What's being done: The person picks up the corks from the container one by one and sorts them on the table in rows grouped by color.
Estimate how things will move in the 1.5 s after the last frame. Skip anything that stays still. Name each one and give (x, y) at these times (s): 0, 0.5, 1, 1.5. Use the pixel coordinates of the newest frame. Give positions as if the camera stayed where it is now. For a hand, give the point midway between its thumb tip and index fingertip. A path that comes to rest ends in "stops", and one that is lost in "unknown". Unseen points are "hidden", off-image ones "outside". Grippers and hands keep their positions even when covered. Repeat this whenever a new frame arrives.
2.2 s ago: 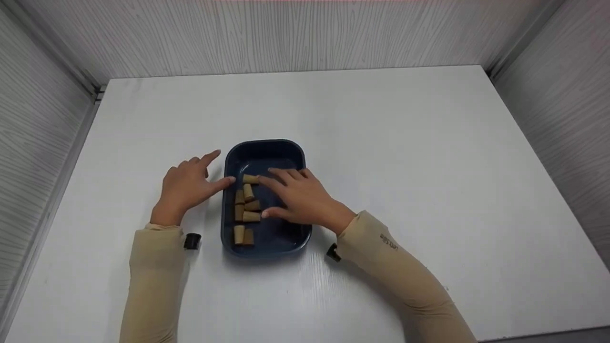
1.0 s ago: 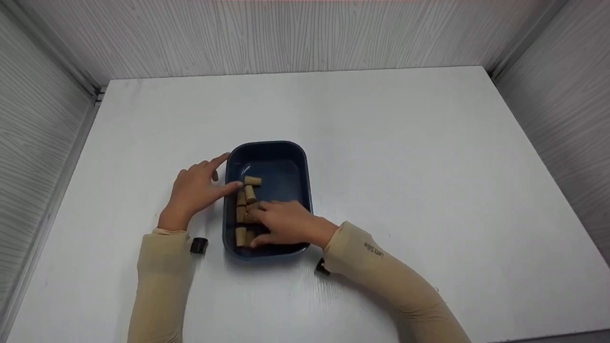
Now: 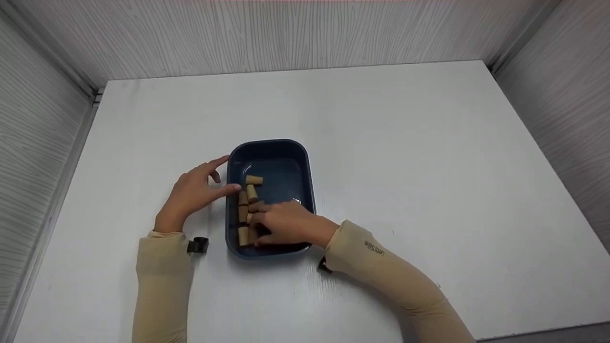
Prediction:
dark brown cork: (253, 235) (253, 222) (267, 191) (299, 163)
right hand: (251, 232) (253, 216) (266, 186) (297, 159)

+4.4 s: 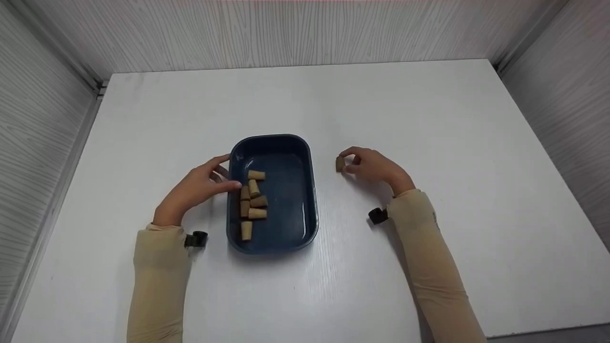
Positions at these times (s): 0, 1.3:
right hand: (339, 159) (341, 142)

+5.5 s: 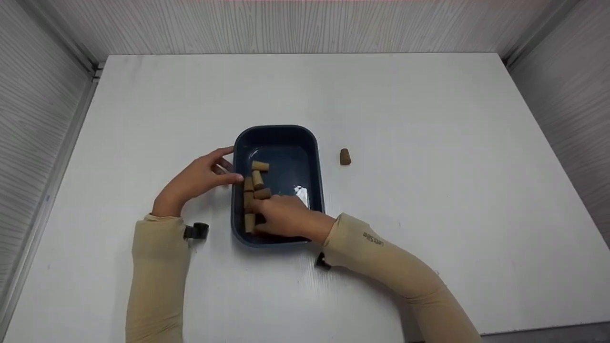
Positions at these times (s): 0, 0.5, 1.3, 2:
light tan cork: (250, 223) (249, 222) (252, 205) (284, 180)
right hand: (249, 218) (250, 218) (250, 201) (281, 177)

